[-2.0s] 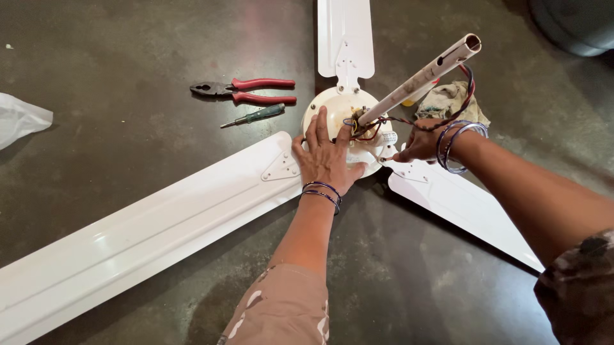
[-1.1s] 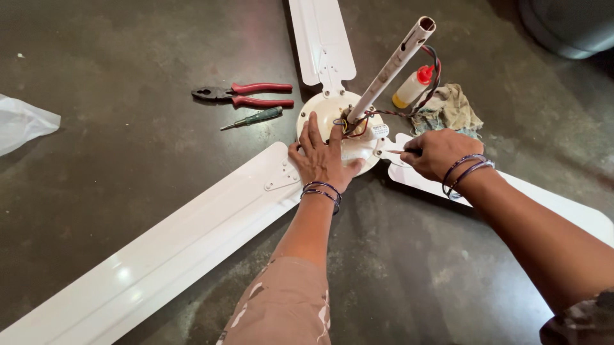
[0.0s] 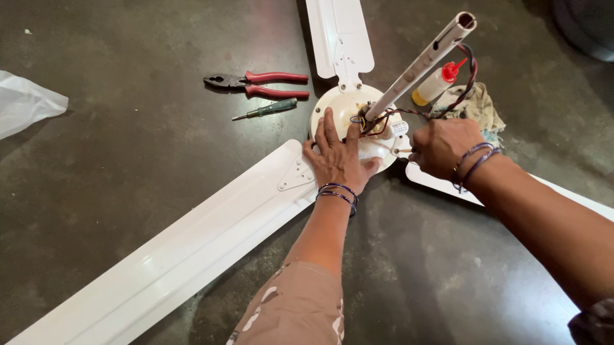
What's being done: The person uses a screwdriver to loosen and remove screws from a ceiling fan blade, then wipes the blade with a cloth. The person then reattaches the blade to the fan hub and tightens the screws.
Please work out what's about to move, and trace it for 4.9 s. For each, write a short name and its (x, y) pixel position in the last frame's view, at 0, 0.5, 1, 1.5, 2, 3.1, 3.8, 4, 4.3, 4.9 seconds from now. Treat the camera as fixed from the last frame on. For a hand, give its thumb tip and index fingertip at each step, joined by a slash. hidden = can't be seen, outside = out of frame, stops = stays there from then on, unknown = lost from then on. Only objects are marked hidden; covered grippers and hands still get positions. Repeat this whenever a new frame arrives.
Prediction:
right hand: (412, 156)/(426, 152) (414, 152)/(423, 146) (415, 156)/(426, 150) (404, 153)/(423, 146) (402, 150)/(422, 147) (408, 151)/(421, 157) (407, 154)/(421, 144) (409, 152)/(422, 141) stops

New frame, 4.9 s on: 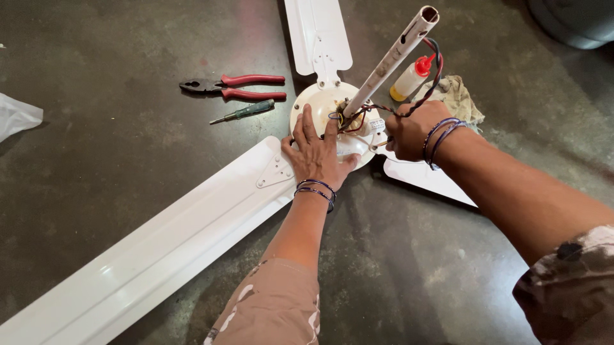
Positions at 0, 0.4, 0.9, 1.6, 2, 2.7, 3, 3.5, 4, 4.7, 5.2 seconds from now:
black-handled screwdriver: (392, 141) (393, 142) (392, 141) (403, 152) (407, 147) (400, 148) (395, 141) (392, 142) (392, 142) (397, 143) (402, 148)
right hand: (392, 147)/(399, 138) (391, 146)/(401, 139) (392, 145)/(401, 137) (399, 159)/(405, 152) (410, 150)/(414, 154) (398, 150)/(407, 149) (391, 144)/(404, 136) (390, 147)/(398, 135) (394, 145)/(404, 139) (398, 149)/(411, 145) (401, 148)/(407, 153)

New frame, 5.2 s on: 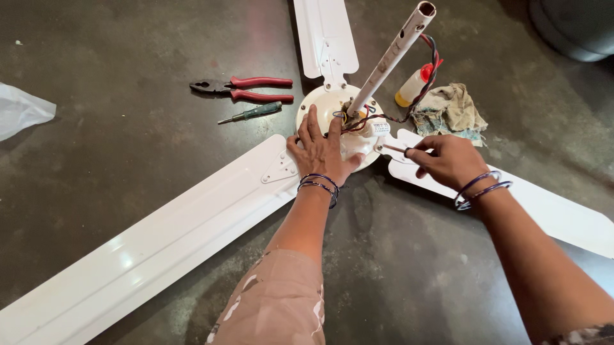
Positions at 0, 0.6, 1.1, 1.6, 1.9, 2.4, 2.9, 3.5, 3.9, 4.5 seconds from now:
black-handled screwdriver: (410, 152) (406, 147) (403, 144) (399, 142) (400, 142) (399, 139) (402, 144) (406, 141) (402, 143) (400, 137)
right hand: (409, 152)/(415, 158) (408, 154)/(411, 146) (399, 149)/(404, 142) (393, 150)/(413, 137) (396, 148)/(410, 138) (398, 145)/(409, 139) (402, 152)/(418, 152) (405, 139)/(412, 146) (403, 138)/(410, 151) (399, 131)/(407, 134)

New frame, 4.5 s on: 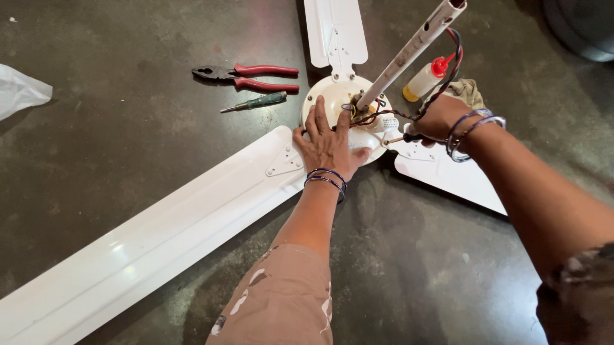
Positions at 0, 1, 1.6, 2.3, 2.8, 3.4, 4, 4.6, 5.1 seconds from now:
right hand: (409, 131)/(417, 134) (405, 137)/(418, 135) (413, 134)/(414, 116) (449, 94)/(431, 115) (452, 100)/(444, 125) (446, 100)/(444, 125) (466, 85)/(441, 112) (435, 89)/(444, 121) (445, 85)/(436, 109)

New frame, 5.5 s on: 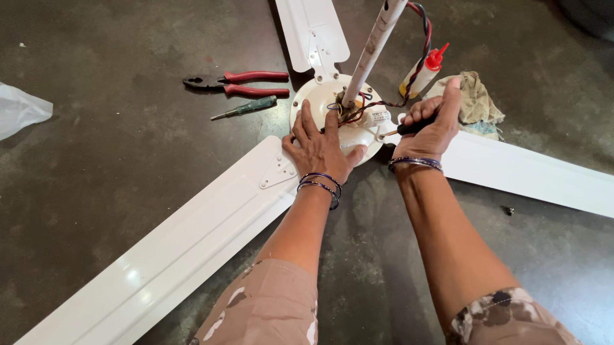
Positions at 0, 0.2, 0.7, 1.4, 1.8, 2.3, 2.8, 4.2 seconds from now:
right hand: (453, 85)/(438, 113) (452, 80)/(438, 110) (441, 92)/(443, 121) (441, 82)/(423, 110) (441, 77)/(436, 112) (426, 100)/(417, 116) (409, 126)/(422, 137) (409, 133)/(418, 139)

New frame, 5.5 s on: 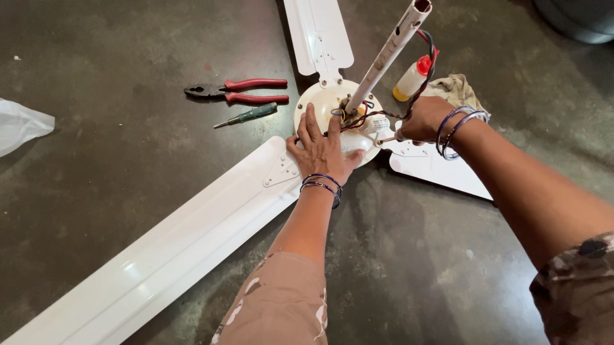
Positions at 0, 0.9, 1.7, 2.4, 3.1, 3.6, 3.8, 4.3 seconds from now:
right hand: (399, 136)/(410, 136) (399, 141)/(404, 139) (405, 141)/(409, 137) (404, 138)/(415, 142) (411, 136)/(415, 137) (400, 137)/(415, 138) (402, 137)/(413, 136) (408, 139)/(411, 134)

